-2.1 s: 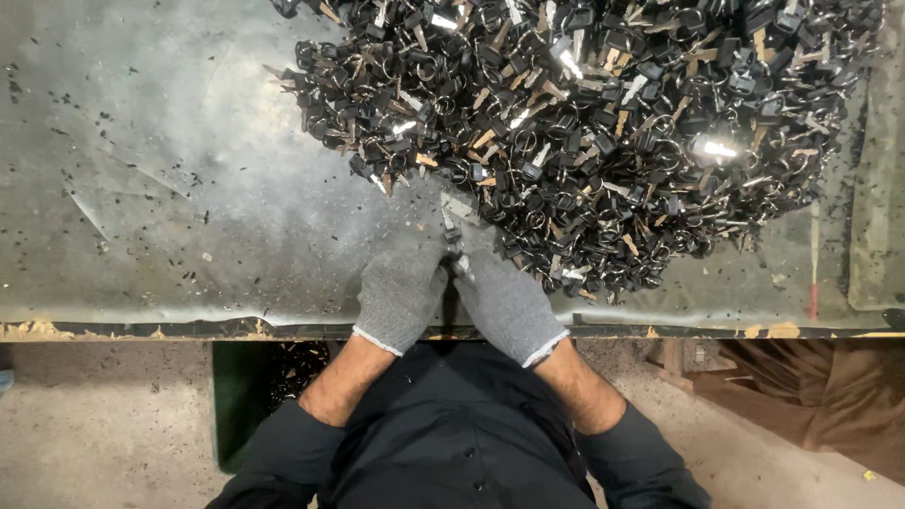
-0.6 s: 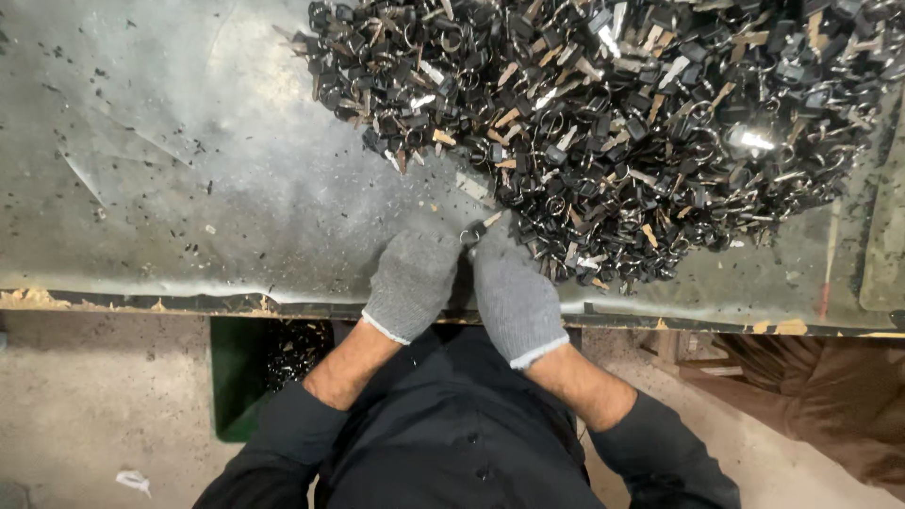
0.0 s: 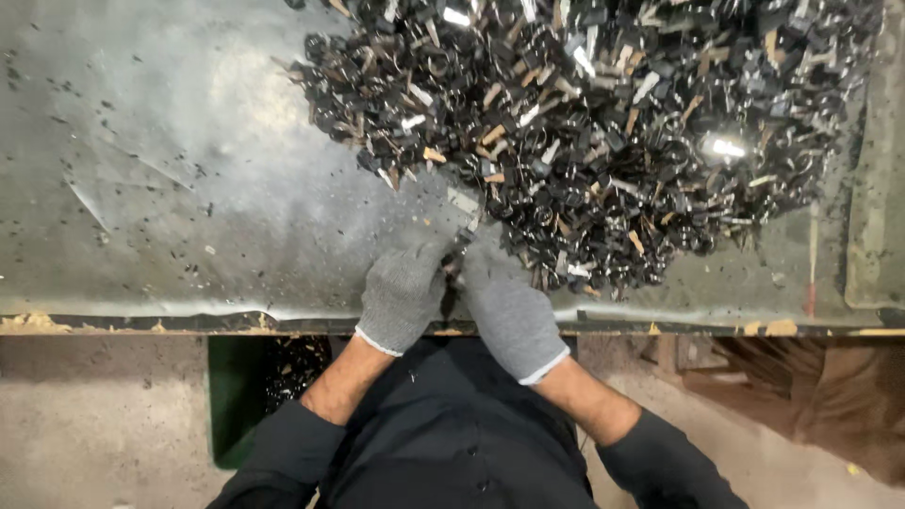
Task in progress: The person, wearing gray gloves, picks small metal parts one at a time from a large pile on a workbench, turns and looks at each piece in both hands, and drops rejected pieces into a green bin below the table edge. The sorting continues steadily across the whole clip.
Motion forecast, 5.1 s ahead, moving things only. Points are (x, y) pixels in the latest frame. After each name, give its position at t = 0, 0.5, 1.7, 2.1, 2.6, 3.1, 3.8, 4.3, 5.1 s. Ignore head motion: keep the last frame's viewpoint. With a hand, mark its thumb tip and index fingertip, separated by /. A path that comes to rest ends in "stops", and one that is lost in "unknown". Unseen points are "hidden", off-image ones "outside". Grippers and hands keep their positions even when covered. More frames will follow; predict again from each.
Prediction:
black-headed keys on a ring: (458, 249) (466, 259) (483, 256) (471, 253) (464, 242) (468, 264) (462, 255) hidden hidden
left hand: (439, 269)/(451, 243) (441, 277)/(438, 269) (454, 275)/(479, 238) (448, 272)/(451, 259) (447, 276)/(458, 250) (451, 277)/(442, 269) (446, 273)/(434, 272) (467, 182)/(462, 164) (467, 264)/(469, 226)
right hand: (480, 283)/(482, 243) (478, 292)/(496, 275) (479, 301)/(497, 277) (475, 281)/(494, 275) (480, 278)/(487, 272) (487, 295)/(502, 258) (466, 283)/(484, 256) (474, 296)/(498, 232) (468, 300)/(483, 286)

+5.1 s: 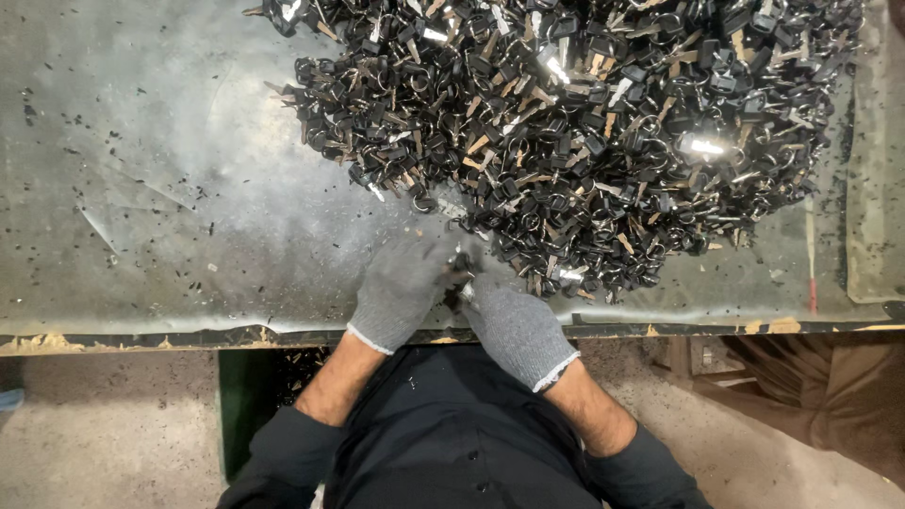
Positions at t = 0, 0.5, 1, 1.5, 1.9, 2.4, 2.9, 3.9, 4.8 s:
small metal trimming blade: (467, 291) (471, 309) (464, 271) (463, 319) (467, 311) (497, 280) (464, 275) (462, 269) (463, 282)
black-headed keys on a ring: (460, 262) (479, 269) (463, 253) (461, 287) (484, 282) (473, 269) (451, 249) (456, 260) (457, 256)
left hand: (461, 272)/(460, 235) (470, 287)/(471, 256) (440, 277)/(448, 262) (447, 292)/(467, 269) (472, 284)/(476, 261) (462, 281)/(461, 262) (440, 279)/(449, 255) (440, 279)/(445, 270) (442, 281)/(450, 266)
right hand: (465, 308)/(480, 294) (469, 322)/(478, 294) (481, 278)/(489, 274) (466, 332)/(484, 325) (471, 327)/(485, 309) (490, 298)/(510, 289) (486, 286)/(493, 252) (479, 281)/(486, 273) (443, 305)/(447, 290)

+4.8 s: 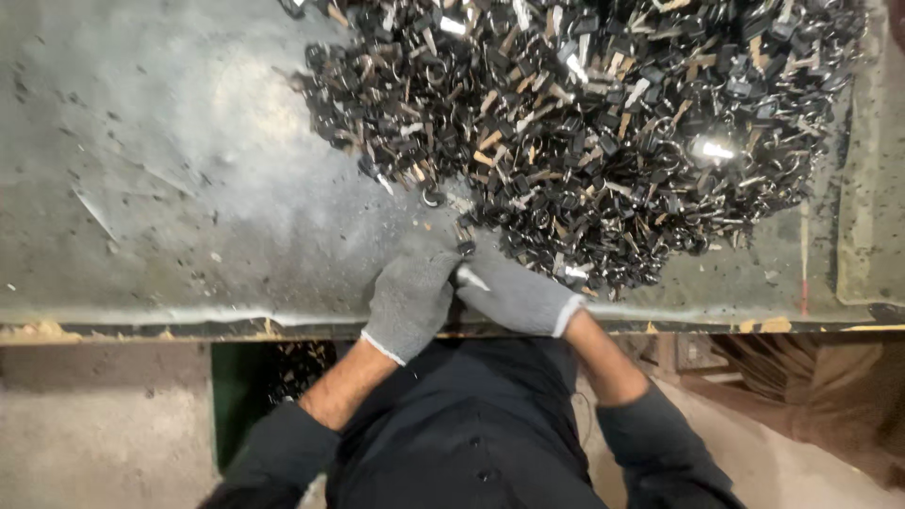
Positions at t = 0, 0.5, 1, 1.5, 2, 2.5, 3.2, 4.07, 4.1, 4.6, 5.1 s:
small metal trimming blade: (470, 277) (473, 294) (470, 284) (482, 288) (491, 252) (465, 267) hidden (467, 266) (469, 264) (472, 269) (461, 271)
black-headed keys on a ring: (464, 250) (461, 276) (464, 268) hidden hidden hidden hidden hidden hidden hidden hidden
black-headed keys on a ring: (467, 219) (467, 219) (467, 219) (467, 219) (462, 251) (463, 242) (461, 248) (467, 252) (467, 250) (472, 254) (467, 247)
left hand: (448, 275)/(456, 260) (447, 280)/(447, 262) (442, 292)/(453, 264) (376, 288)/(392, 284) (450, 264)/(462, 233) (448, 264)/(442, 255) (450, 274)/(443, 265) (446, 277)/(447, 265) (447, 278)/(447, 264) (451, 277)/(450, 263) (442, 281)/(448, 257)
right hand: (449, 299)/(453, 284) (487, 303)/(494, 290) (455, 305)/(462, 294) (486, 298)/(490, 281) (487, 268)/(507, 264) (480, 280)/(479, 258) (494, 281)/(487, 241) (472, 284)/(484, 265) (469, 283)/(484, 271) (473, 280)/(483, 260) (452, 301)/(452, 289)

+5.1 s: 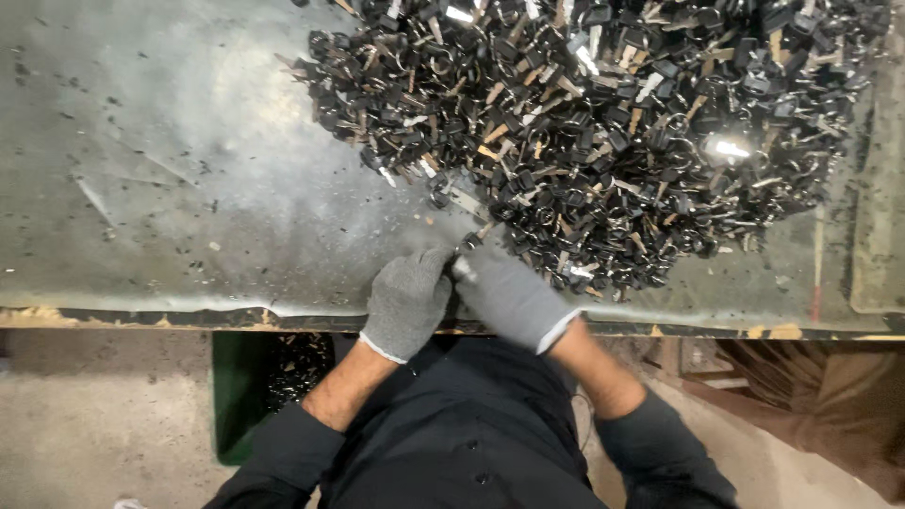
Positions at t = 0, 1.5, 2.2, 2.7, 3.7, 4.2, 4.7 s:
small metal trimming blade: (462, 267) (491, 274) (467, 259) (467, 264) (472, 255) (464, 274) (474, 274)
black-headed keys on a ring: hidden (483, 256) (463, 249) (471, 250) (455, 243) (470, 252) hidden
left hand: (443, 277)/(450, 253) (463, 253)/(474, 239) (441, 269)/(445, 255) (448, 269)/(451, 257) (443, 271)/(441, 250) (444, 283)/(439, 281) (398, 271)/(420, 265)
right hand: (453, 298)/(453, 286) (491, 291)/(506, 282) (463, 281)/(481, 273) (482, 273)/(492, 266) (475, 273)/(492, 253) (468, 293)/(484, 278) (472, 291)/(492, 272)

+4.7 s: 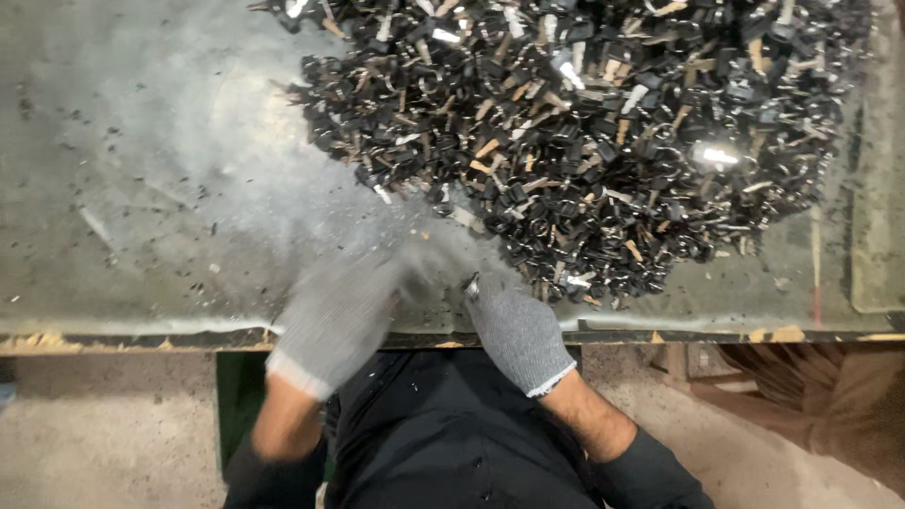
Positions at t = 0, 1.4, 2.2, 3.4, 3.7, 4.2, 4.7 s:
small metal trimming blade: (472, 286) (469, 274) (467, 276) (470, 267) (455, 282) (464, 297) (470, 274)
left hand: (395, 287)/(416, 280) (447, 279)/(446, 264) (444, 287)/(443, 275) (441, 280)/(440, 250) (439, 287)/(449, 267) (445, 295)/(441, 286) (453, 291)/(441, 296)
right hand: (471, 303)/(490, 283) (458, 294)/(477, 281) (488, 282)/(494, 261) (477, 288)/(486, 277) (463, 297)/(473, 281) (473, 299)/(480, 277) (471, 293)/(484, 281)

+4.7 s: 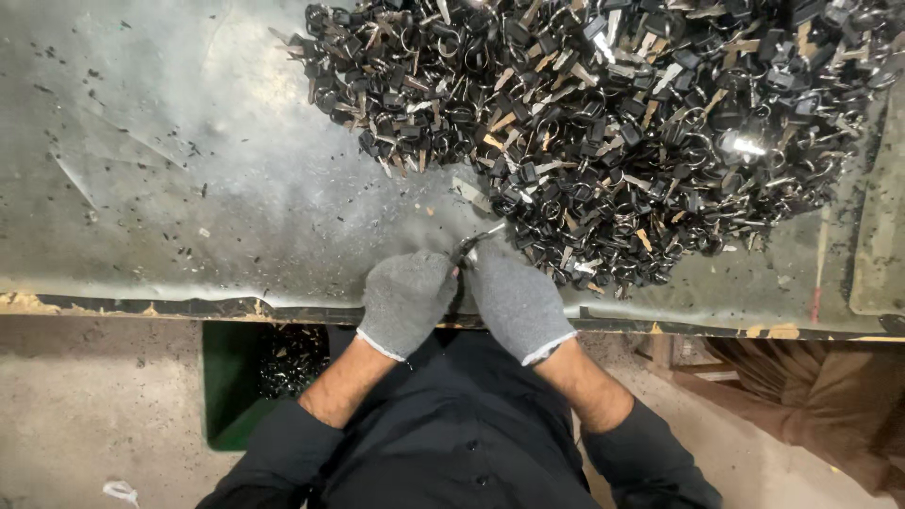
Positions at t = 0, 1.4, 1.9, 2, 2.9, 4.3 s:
left hand: (455, 271)/(442, 276) (448, 256)/(437, 233) (438, 257)/(436, 244) (438, 258)/(439, 244) (443, 250)/(451, 228) (436, 253)/(441, 225)
right hand: (473, 274)/(487, 262) (470, 278)/(490, 273) (478, 266)/(482, 253) (480, 275)/(482, 255) (471, 264)/(488, 243) (471, 261)/(492, 237)

